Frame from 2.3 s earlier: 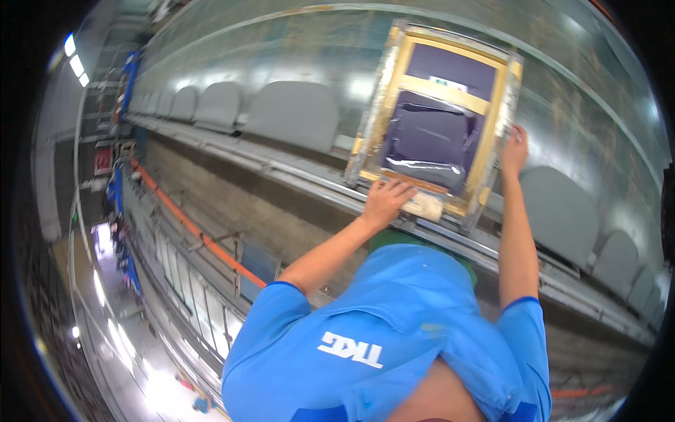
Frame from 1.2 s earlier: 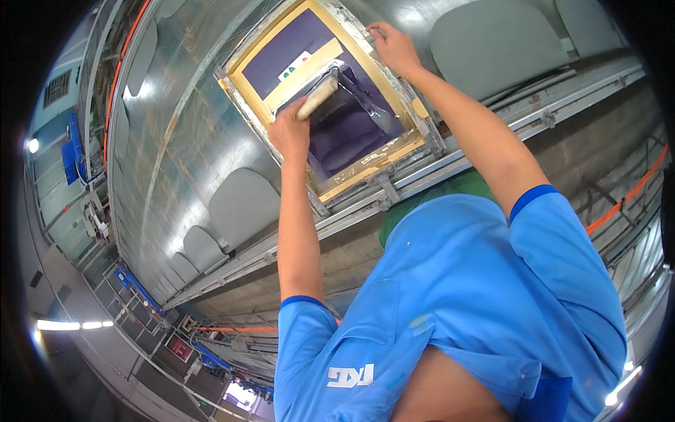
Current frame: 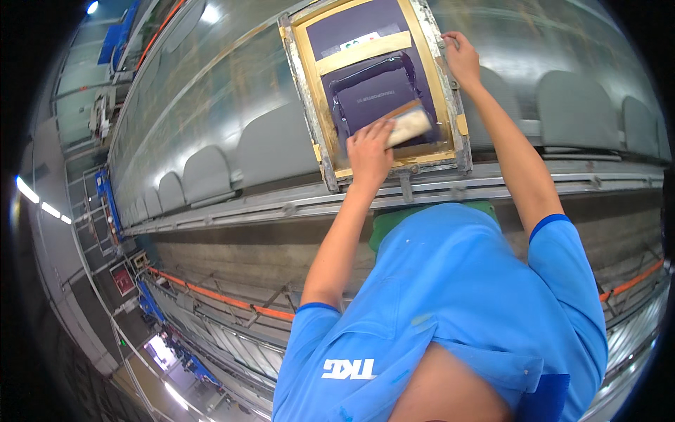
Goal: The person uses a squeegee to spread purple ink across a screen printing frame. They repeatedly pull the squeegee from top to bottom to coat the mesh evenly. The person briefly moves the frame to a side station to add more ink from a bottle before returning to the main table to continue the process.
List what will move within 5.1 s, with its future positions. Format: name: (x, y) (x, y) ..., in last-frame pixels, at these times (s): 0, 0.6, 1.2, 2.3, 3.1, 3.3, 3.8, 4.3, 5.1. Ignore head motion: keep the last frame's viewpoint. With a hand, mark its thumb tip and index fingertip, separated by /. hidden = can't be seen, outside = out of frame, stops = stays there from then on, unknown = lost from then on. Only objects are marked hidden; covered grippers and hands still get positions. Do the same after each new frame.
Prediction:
wooden-handled squeegee: (397, 127) (390, 153) (382, 85) (378, 77) (331, 151) (289, 163) (285, 194) (272, 121) (277, 125)
screen printing frame with purple mesh: (371, 84) (383, 83) (382, 82) (387, 76) (312, 88) (274, 110) (273, 116) (272, 113) (276, 107)
left hand: (385, 146)/(392, 123) (374, 172)/(385, 150) (360, 96)/(374, 81) (360, 89)/(371, 72) (322, 173)/(325, 144) (280, 180)/(283, 156) (273, 202)/(281, 183) (257, 132)/(267, 118) (263, 139)/(271, 122)
right hand: (445, 37)/(443, 35) (454, 47)/(452, 46) (456, 46)/(454, 44) (459, 43)/(456, 43) (385, 34)/(385, 33) (334, 57)/(337, 54) (327, 66)/(330, 64) stops

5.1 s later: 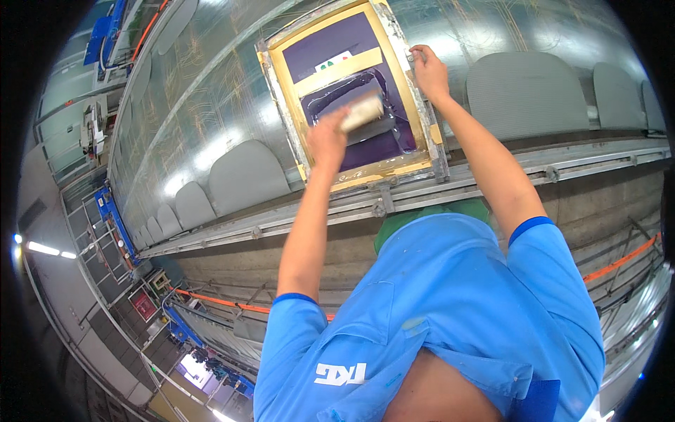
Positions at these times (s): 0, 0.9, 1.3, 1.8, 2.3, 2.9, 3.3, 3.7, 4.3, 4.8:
wooden-handled squeegee: (353, 114) (295, 181) (275, 208) (245, 142) (266, 193) (257, 170) (260, 155) (263, 196) (218, 215) (200, 176)
screen printing frame with purple mesh: (349, 95) (267, 131) (251, 147) (254, 150) (255, 150) (255, 148) (258, 148) (254, 148) (204, 179) (208, 178)
left hand: (337, 131)/(346, 112) (292, 200)/(289, 178) (267, 218)/(269, 203) (235, 153)/(239, 139) (256, 202)/(261, 188) (246, 181)/(251, 169) (245, 166)/(253, 151) (259, 208)/(257, 193) (216, 226)/(214, 213) (196, 184)/(198, 174)
right hand: (414, 52)/(412, 50) (313, 81)/(315, 78) (290, 102)/(293, 98) (292, 98)/(297, 93) (291, 97)/(296, 92) (291, 97)/(295, 92) (296, 93)/(299, 90) (276, 89)/(279, 84) (216, 145)/(220, 140) (222, 143)/(226, 138)

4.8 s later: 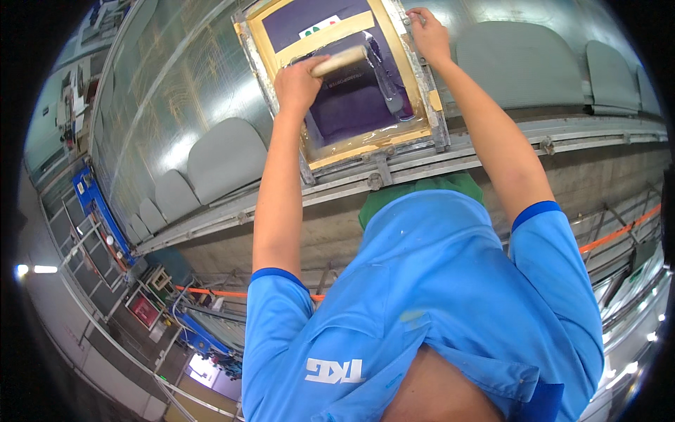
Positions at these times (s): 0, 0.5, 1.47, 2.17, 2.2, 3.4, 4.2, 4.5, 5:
wooden-handled squeegee: (332, 63) (361, 140) (348, 70) (284, 155) (283, 154) (273, 165) (261, 134) (260, 123) (247, 171)
screen printing frame with purple mesh: (336, 74) (339, 69) (343, 69) (255, 104) (254, 105) (252, 115) (251, 112) (255, 114) (222, 126)
left hand: (315, 78)/(326, 59) (344, 154)/(357, 134) (326, 88)/(339, 68) (289, 171)/(284, 148) (282, 174)/(277, 151) (263, 178)/(268, 162) (247, 149)/(253, 130) (246, 137)/(253, 119) (247, 185)/(241, 168)
right hand: (411, 15)/(409, 13) (413, 16)/(411, 14) (416, 13)/(414, 11) (317, 37)/(319, 33) (309, 43)/(311, 40) (297, 55)/(301, 50) (299, 55)/(302, 51) (305, 53)/(306, 49) (247, 69)/(252, 65)

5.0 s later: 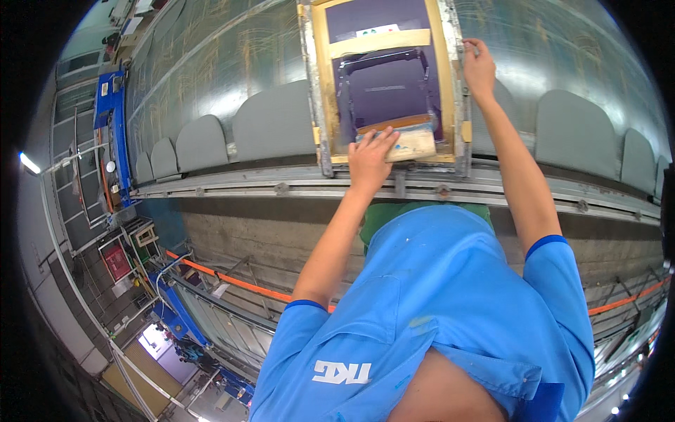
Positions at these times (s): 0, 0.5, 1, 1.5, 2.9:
wooden-handled squeegee: (399, 140) (310, 152) (310, 83) (315, 152) (314, 145)
screen printing frame with purple mesh: (385, 76) (306, 89) (312, 92) stops
left hand: (386, 157)/(396, 133) (299, 168)/(306, 148) (293, 93)/(304, 79) (302, 160)/(313, 145) (308, 161)/(311, 137)
right hand: (466, 42)/(464, 41) (377, 54)/(378, 53) (382, 56)/(384, 55) (382, 56)/(386, 55) (375, 41)/(377, 39)

